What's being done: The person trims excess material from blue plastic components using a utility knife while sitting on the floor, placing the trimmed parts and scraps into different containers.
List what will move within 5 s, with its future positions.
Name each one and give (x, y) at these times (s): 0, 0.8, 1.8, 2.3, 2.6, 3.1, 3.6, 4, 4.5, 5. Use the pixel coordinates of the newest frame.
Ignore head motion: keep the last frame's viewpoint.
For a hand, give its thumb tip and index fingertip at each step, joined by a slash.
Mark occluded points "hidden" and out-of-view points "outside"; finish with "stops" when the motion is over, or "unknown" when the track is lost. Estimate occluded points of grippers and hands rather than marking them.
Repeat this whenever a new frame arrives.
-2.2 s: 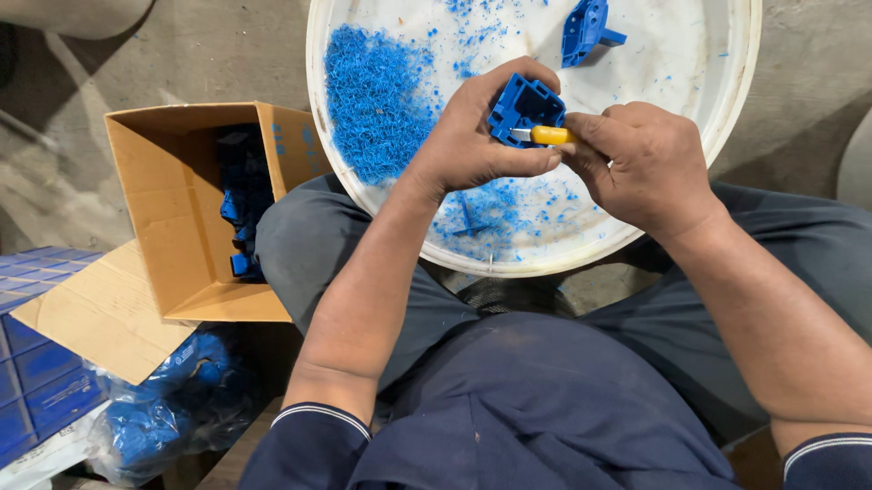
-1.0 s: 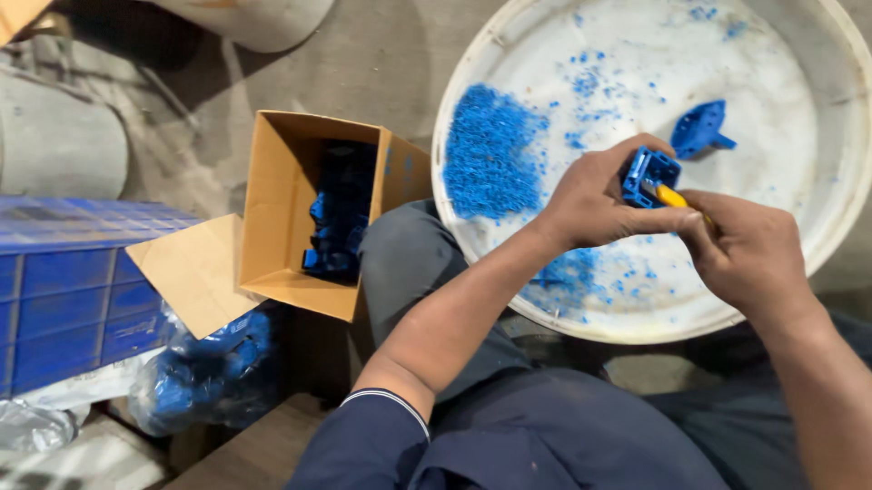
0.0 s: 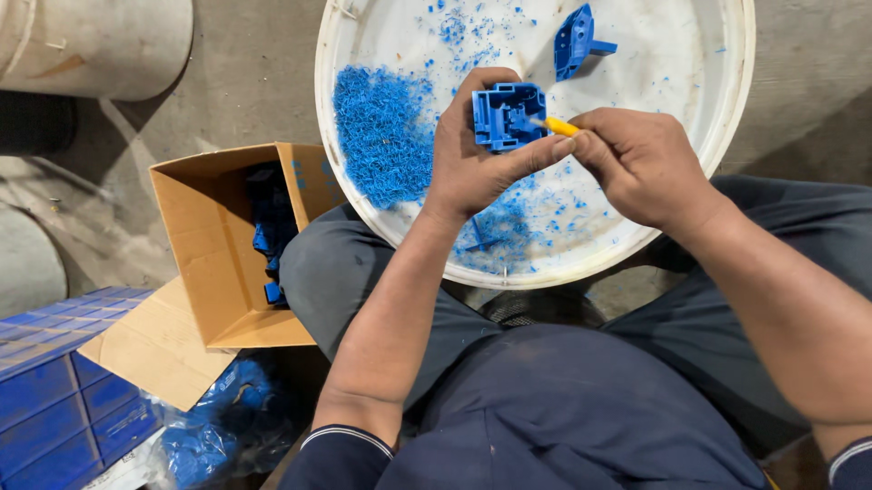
blue square plastic housing: (510, 116) (513, 133) (517, 136) (519, 138) (519, 136) (516, 142) stops
yellow utility knife: (560, 127) (551, 141) (554, 138) (554, 138) (554, 137) (550, 138) stops
left hand: (566, 148)/(523, 88) (555, 167)/(532, 109) (540, 155)/(526, 101) (541, 159)/(528, 102) (540, 156)/(529, 103) (537, 159)/(527, 106) (534, 156)/(520, 105) (533, 155)/(519, 106) (533, 157)/(520, 108) (534, 162)/(522, 109)
right hand: (574, 138)/(574, 132) (558, 151)/(564, 136) (562, 140)/(575, 150) (559, 141)/(571, 146) (558, 142)/(575, 148) (553, 143)/(558, 136) (552, 137)/(555, 131) (549, 142)/(555, 138) stops

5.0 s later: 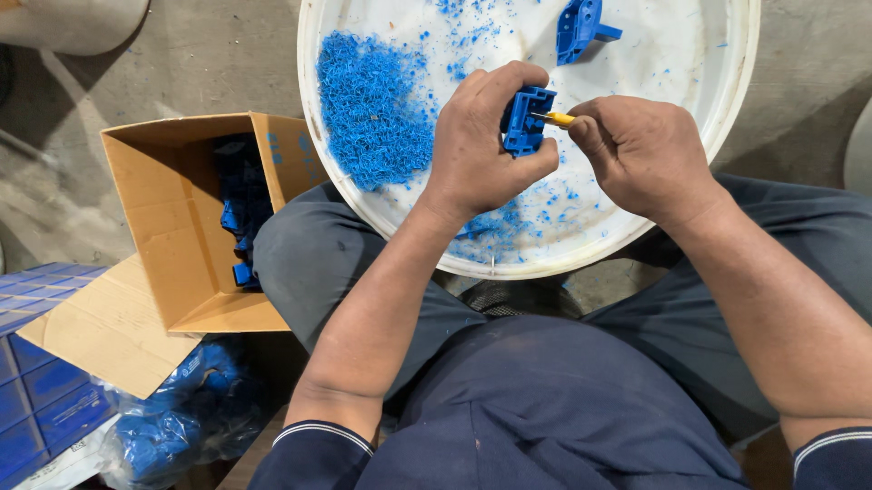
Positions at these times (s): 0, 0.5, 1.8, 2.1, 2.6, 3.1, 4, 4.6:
blue square plastic housing: (527, 120) (522, 114) (576, 151) (576, 153) (574, 157) (541, 135) (522, 124) (525, 115)
yellow utility knife: (560, 120) (555, 112) (574, 142) (573, 147) (575, 154) (549, 140) (543, 132) (543, 126)
left hand: (547, 143)/(541, 84) (567, 137)/(533, 88) (632, 168)/(585, 118) (633, 173)/(586, 125) (628, 176)/(583, 127) (591, 156)/(552, 106) (568, 147)/(532, 100) (571, 135)/(538, 95)
right hand: (563, 125)/(569, 121) (572, 125)/(558, 89) (595, 152)/(596, 171) (594, 157)/(599, 172) (596, 165)/(590, 165) (567, 150)/(566, 163) (554, 141)/(556, 148) (558, 133)/(556, 146)

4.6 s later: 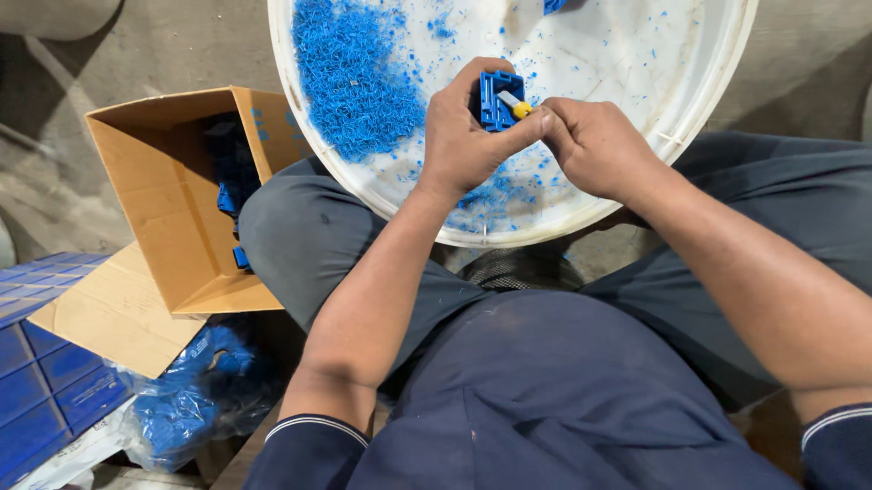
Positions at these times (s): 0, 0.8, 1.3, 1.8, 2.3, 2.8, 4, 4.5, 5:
yellow utility knife: (522, 110) (526, 112) (535, 99) (537, 101) (536, 97) (534, 106) (532, 110) (544, 99) (536, 109)
right hand: (537, 117)/(538, 130) (537, 120)/(542, 124) (542, 112)/(545, 139) (537, 123)/(541, 101) (538, 118)/(545, 105) (541, 121)/(548, 122) (540, 128)/(549, 127) (546, 114)/(553, 126) (538, 127)/(536, 99)

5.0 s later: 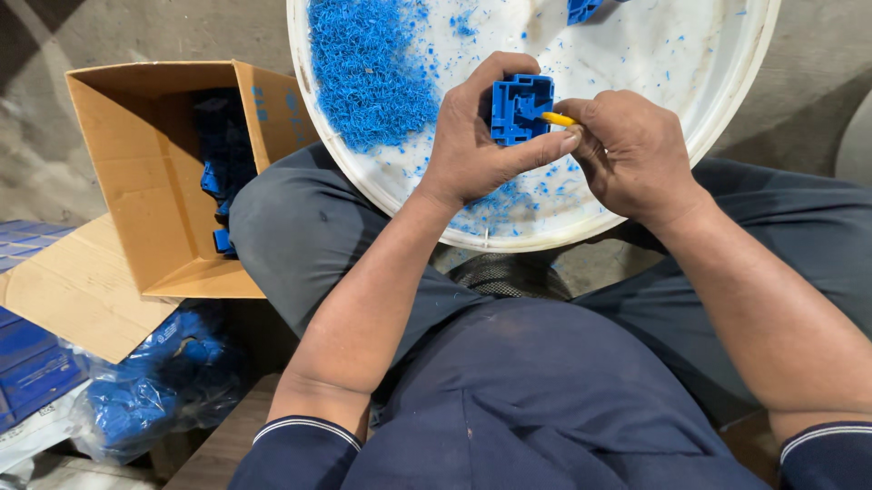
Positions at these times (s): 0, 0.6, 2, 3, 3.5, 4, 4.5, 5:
yellow utility knife: (559, 120) (558, 120) (552, 136) (550, 142) (548, 144) (552, 133) (553, 142) (556, 125)
left hand: (571, 146)/(541, 84) (569, 145)/(541, 85) (551, 168)/(551, 103) (547, 181)/(551, 113) (551, 176)/(551, 112) (557, 160)/(542, 94) (557, 171)/(553, 106) (566, 165)/(554, 97)
right hand: (559, 137)/(560, 110) (564, 135)/(560, 112) (555, 152)/(572, 129) (553, 160)/(568, 132) (555, 157)/(567, 132) (562, 144)/(563, 134) (563, 149)/(570, 142) (565, 130)/(570, 129)

